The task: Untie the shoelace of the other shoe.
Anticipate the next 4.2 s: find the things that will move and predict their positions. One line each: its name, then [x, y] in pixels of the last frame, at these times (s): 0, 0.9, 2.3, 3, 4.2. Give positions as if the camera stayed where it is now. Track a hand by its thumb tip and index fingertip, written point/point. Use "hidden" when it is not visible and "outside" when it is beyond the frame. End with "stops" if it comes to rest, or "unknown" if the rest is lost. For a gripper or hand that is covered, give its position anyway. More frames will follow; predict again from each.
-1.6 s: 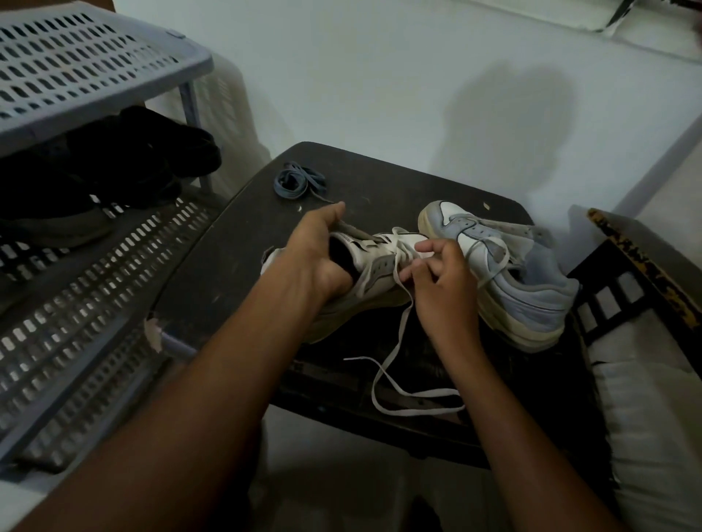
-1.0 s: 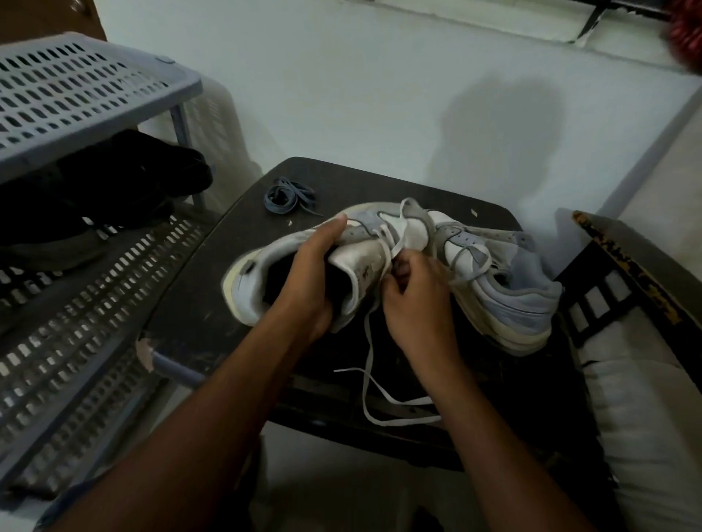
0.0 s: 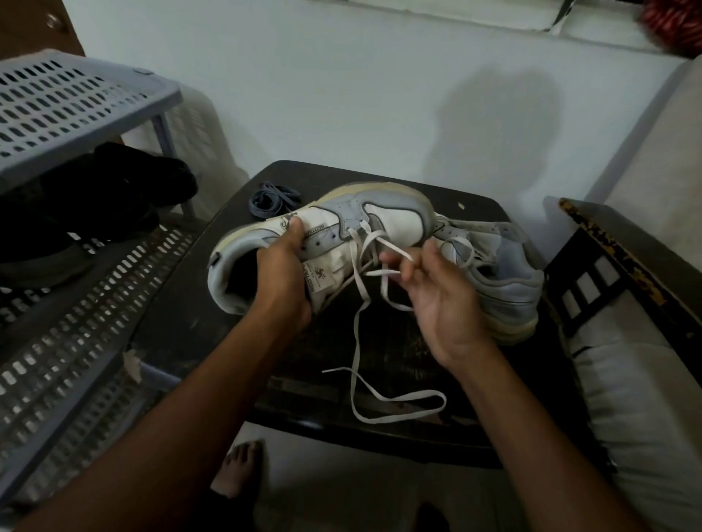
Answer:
grey and white sneaker: [320, 241] [312, 265] [306, 260] [301, 249] [310, 259]
white shoelace: [360, 307] [357, 334] [355, 333] [350, 331] [385, 345]
left hand: [305, 219]/[321, 225] [311, 238]/[335, 242] [307, 231]/[327, 238] [296, 217]/[318, 225] [303, 224]/[321, 233]
right hand: [423, 239]/[403, 280] [368, 295]/[369, 300] [362, 302]/[376, 318] [372, 298]/[376, 287] [447, 401]/[457, 414]

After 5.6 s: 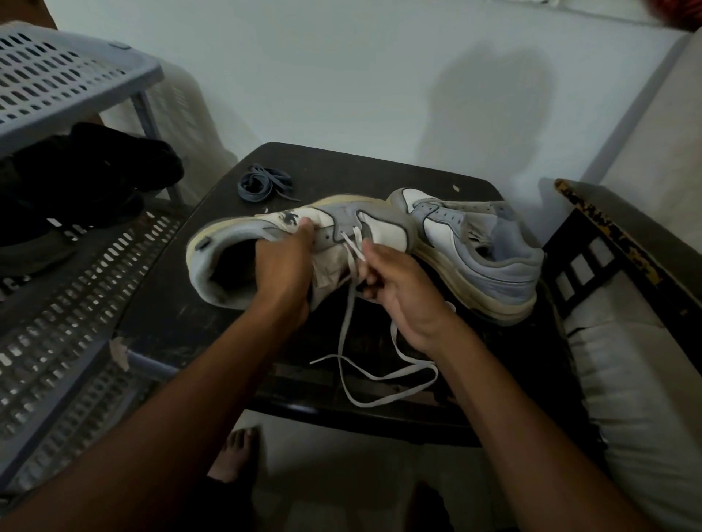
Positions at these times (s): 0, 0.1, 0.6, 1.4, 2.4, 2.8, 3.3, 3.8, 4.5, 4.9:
grey and white sneaker: [304, 243] [304, 238] [313, 248] [310, 250] [307, 252] [306, 252] [308, 249] [302, 241] [277, 224] [266, 238]
white shoelace: [349, 318] [355, 318] [361, 319] [343, 314] [365, 310] [368, 316] [378, 317] [365, 302] [345, 270] [350, 280]
left hand: [308, 222]/[310, 223] [301, 215]/[303, 214] [320, 216]/[318, 224] [320, 224]/[328, 224] [329, 227]/[325, 222] [332, 229]/[333, 231] [327, 217]/[326, 219] [313, 213]/[305, 211] [260, 193]/[250, 197] [272, 205]/[270, 210]
right hand: [355, 241]/[357, 270] [373, 236]/[369, 267] [369, 240]/[349, 260] [365, 230]/[342, 275] [387, 196]/[379, 240] [351, 231]/[374, 261] [372, 279]/[387, 293] [370, 243]/[362, 238] [489, 205]/[455, 243] [408, 248]/[416, 255]

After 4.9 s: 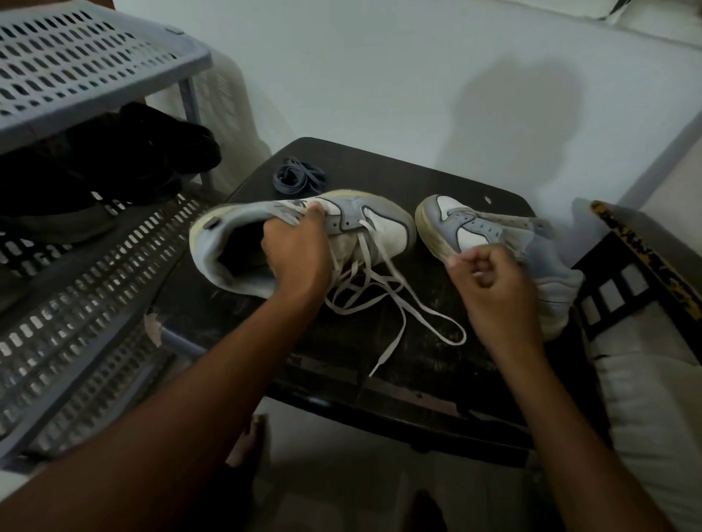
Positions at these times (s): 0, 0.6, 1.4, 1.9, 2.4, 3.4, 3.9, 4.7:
grey and white sneaker: [305, 233] [327, 246] [329, 248] [328, 250] [328, 249] [329, 250] [329, 250] [336, 238]
white shoelace: [382, 282] [391, 302] [403, 312] [398, 302] [397, 310] [386, 296] [392, 303] [382, 275]
left hand: [315, 201]/[313, 206] [355, 220]/[364, 233] [359, 221]/[369, 243] [345, 219]/[355, 241] [363, 224]/[373, 250] [364, 234]/[371, 240] [358, 233]/[361, 238] [353, 205]/[345, 207]
right hand: [445, 257]/[451, 264] [399, 253]/[408, 256] [391, 256]/[403, 247] [463, 225]/[468, 223] [399, 241]/[406, 242] [395, 252]/[396, 240] [420, 220]/[415, 227] [382, 278]/[396, 274]

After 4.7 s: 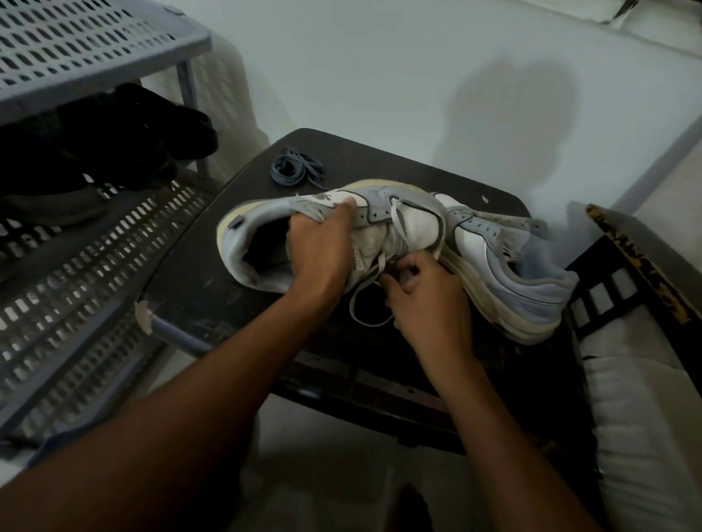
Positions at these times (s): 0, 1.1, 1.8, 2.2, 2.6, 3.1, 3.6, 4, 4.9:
grey and white sneaker: [335, 230] [328, 212] [329, 212] [319, 204] [330, 214] [332, 216] [326, 213] [340, 224] [345, 223]
white shoelace: [378, 269] [377, 256] [379, 262] [386, 270] [380, 252] [385, 255] [406, 315] [414, 335] [419, 341]
left hand: [352, 197]/[344, 199] [322, 185]/[313, 190] [323, 185]/[314, 186] [310, 174]/[302, 177] [324, 183]/[315, 185] [328, 191]/[316, 191] [320, 181]/[312, 188] [338, 187]/[335, 196] [347, 185]/[339, 189]
right hand: [379, 272]/[393, 268] [387, 263]/[387, 284] [393, 257]/[394, 283] [398, 269]/[401, 271] [377, 272]/[386, 291] [378, 256]/[376, 275] [404, 308]/[420, 344] [419, 301]/[426, 317] [407, 287]/[419, 301]

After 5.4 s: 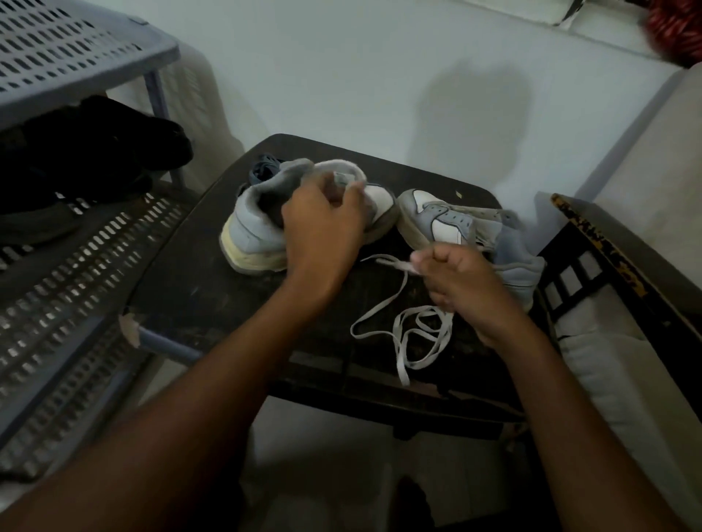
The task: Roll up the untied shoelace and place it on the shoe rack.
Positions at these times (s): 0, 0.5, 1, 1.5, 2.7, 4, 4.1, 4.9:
grey and white sneaker: [302, 211] [282, 280] stops
white shoelace: [411, 327] [405, 361] hidden hidden hidden hidden hidden hidden
left hand: [357, 177]/[358, 185] [416, 398]/[383, 465] unknown
right hand: [414, 255]/[409, 273] [395, 414]/[386, 414] unknown

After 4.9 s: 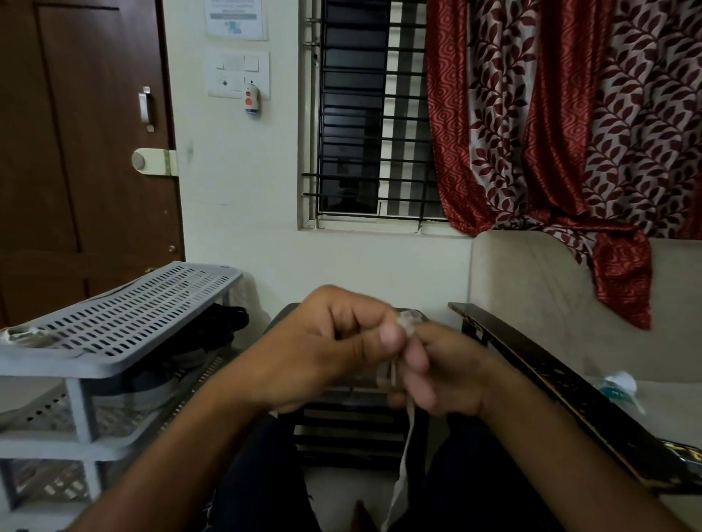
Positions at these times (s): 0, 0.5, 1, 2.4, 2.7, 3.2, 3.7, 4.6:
white shoelace: [404, 378] [380, 356] [381, 317] [388, 343] [369, 345] [385, 328] [375, 409] [369, 379]
left hand: [405, 321]/[420, 351] [380, 325]/[361, 349] [331, 239]/[418, 273] [301, 229]/[448, 321] [351, 282]/[412, 319] [285, 230]/[437, 302] [369, 334]/[407, 424] [367, 321]/[414, 383]
right hand: [377, 328]/[379, 357] [390, 340]/[411, 380] [365, 346]/[374, 380] [409, 324]/[418, 346] [377, 397]/[394, 434] [393, 369]/[399, 392] [429, 359]/[449, 386] [370, 355]/[381, 388]

